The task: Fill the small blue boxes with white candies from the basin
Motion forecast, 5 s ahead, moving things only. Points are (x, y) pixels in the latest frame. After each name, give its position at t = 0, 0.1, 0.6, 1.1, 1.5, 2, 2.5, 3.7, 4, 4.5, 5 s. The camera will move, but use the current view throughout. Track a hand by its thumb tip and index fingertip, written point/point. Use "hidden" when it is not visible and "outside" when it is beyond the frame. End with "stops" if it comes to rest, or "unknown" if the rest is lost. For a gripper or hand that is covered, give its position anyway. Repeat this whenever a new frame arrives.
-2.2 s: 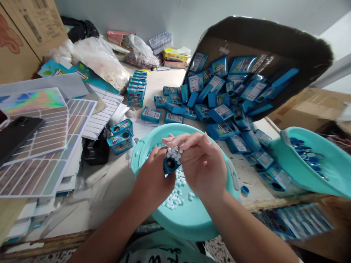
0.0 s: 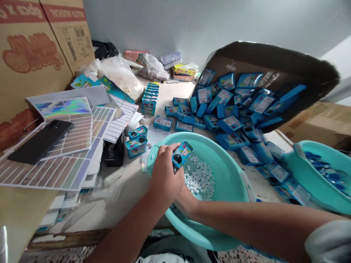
small blue candy box: (181, 155) (179, 153) (176, 151) (189, 166) (187, 171) (186, 165) (178, 156) (189, 176) (185, 174) (187, 167) (183, 161)
handful of white candies: hidden hidden (181, 178) (211, 154) (203, 158) (187, 162) (182, 152) (201, 158) (188, 168) hidden hidden
left hand: (176, 162)/(179, 145) (174, 161)/(178, 144) (174, 157)/(173, 142) (179, 175)/(188, 160) (182, 175)/(192, 163) (181, 172)/(188, 161) (172, 164)/(176, 149) (185, 184)/(194, 169) (181, 178)/(188, 164) (174, 172)/(184, 156) (176, 167)/(181, 143)
right hand: (158, 180)/(154, 179) (159, 180)/(155, 180) (177, 158)/(171, 160) (216, 137)/(216, 144) (212, 136)/(208, 148) (214, 135)/(204, 141) (159, 185)/(160, 184) (207, 142)/(203, 148) (197, 153)/(191, 152) (188, 171)/(186, 168) (191, 169)/(185, 160)

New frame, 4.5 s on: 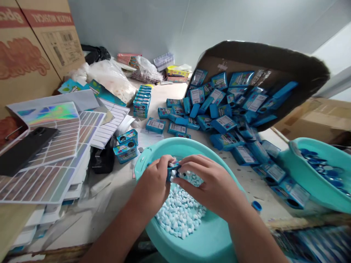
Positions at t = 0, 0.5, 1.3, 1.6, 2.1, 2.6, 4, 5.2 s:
small blue candy box: (174, 172) (170, 165) (175, 161) (179, 164) (176, 165) (109, 158) (122, 161) (122, 161)
turquoise basin of white candies: (189, 200) (189, 200) (189, 200) (189, 200) (189, 200) (189, 200) (213, 199) (215, 177)
left hand: (163, 178)/(173, 160) (165, 171)/(168, 146) (171, 169)/(171, 166) (171, 170)/(176, 157) (177, 173)/(167, 153) (122, 159)/(85, 143) (167, 200)/(149, 178) (151, 161)/(146, 158)
right hand: (175, 176)/(173, 173) (179, 173)/(172, 164) (182, 166)/(180, 152) (178, 169)/(175, 148) (184, 167)/(183, 145) (213, 156)/(208, 142) (258, 203)/(249, 180) (286, 204)/(285, 185)

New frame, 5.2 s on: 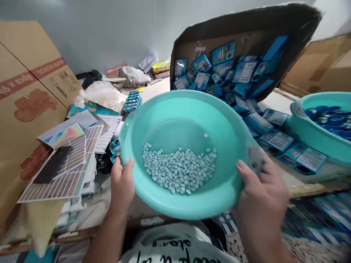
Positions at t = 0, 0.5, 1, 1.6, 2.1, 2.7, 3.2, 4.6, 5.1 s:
small blue candy box: hidden hidden hidden hidden hidden (227, 126) (132, 143) (146, 148) (153, 146)
turquoise basin of white candies: (186, 153) (174, 148) (167, 148) (165, 144) (162, 145) stops
handful of white candies: hidden hidden hidden hidden hidden hidden hidden (166, 123) (157, 127)
left hand: (134, 151)/(133, 150) (128, 149)/(128, 148) (131, 152)/(129, 155) (134, 153)/(132, 157) (134, 158)/(134, 162) (115, 166)/(108, 164) (139, 146)/(129, 141) (148, 152)/(141, 144) (151, 152)/(148, 143)
right hand: (232, 161)/(249, 148) (211, 164)/(226, 149) (205, 156)/(218, 145) (198, 144)/(206, 132) (209, 128)/(219, 119) (205, 142)/(229, 113) (173, 144)/(176, 141) (165, 111)/(165, 112) (155, 117)/(154, 118)

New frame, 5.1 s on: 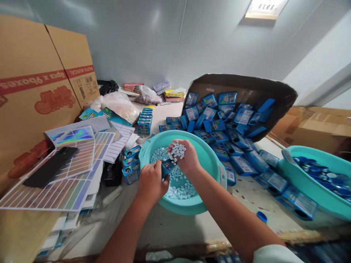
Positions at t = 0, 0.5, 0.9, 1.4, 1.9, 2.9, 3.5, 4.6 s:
small blue candy box: (167, 169) (166, 167) (160, 165) (163, 170) (161, 170) (175, 181) (169, 179) (153, 181)
handful of white candies: (177, 151) (171, 158) (172, 169) (172, 182) (172, 196) (189, 163) (176, 170) hidden
left hand: (164, 174)/(162, 165) (163, 171)/(160, 161) (162, 170)/(155, 161) (162, 177)/(157, 167) (163, 176)/(156, 167) (176, 185)/(172, 174) (168, 184)/(166, 174) (152, 190)/(143, 177)
right hand: (177, 141)/(175, 142) (164, 144)/(164, 148) (157, 175)/(157, 182) (159, 181)/(152, 184) (163, 173)/(159, 181) (193, 143)/(193, 155) (190, 142)/(179, 152) unknown

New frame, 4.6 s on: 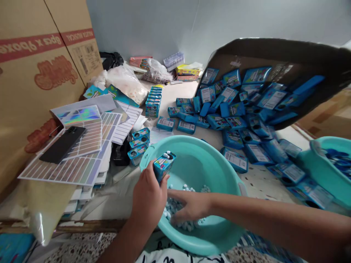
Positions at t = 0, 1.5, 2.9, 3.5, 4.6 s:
small blue candy box: (163, 165) (169, 171) (170, 168) (165, 165) (172, 162)
handful of white candies: hidden (181, 160) (178, 194) hidden hidden
left hand: (161, 173)/(153, 161) (166, 177)/(162, 167) (165, 175)/(162, 165) (166, 172)/(157, 163) (161, 171)/(164, 159)

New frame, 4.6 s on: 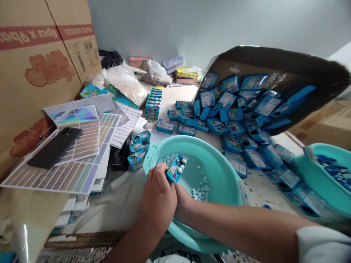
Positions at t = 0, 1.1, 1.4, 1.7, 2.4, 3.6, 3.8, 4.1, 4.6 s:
handful of white candies: hidden (201, 157) (196, 161) (193, 164) hidden hidden hidden hidden hidden
left hand: (163, 178)/(168, 166) (175, 177)/(175, 168) (176, 178)/(175, 167) (174, 176)/(172, 167) (176, 176)/(169, 166) (175, 176)/(164, 165) stops
right hand: (163, 175)/(151, 186) (213, 133)/(205, 152) (207, 136)/(197, 152) (201, 141)/(190, 157) (188, 160)/(181, 166) (189, 157)/(185, 154) (183, 164)/(177, 163) (185, 158)/(182, 163) (188, 157)/(183, 156)

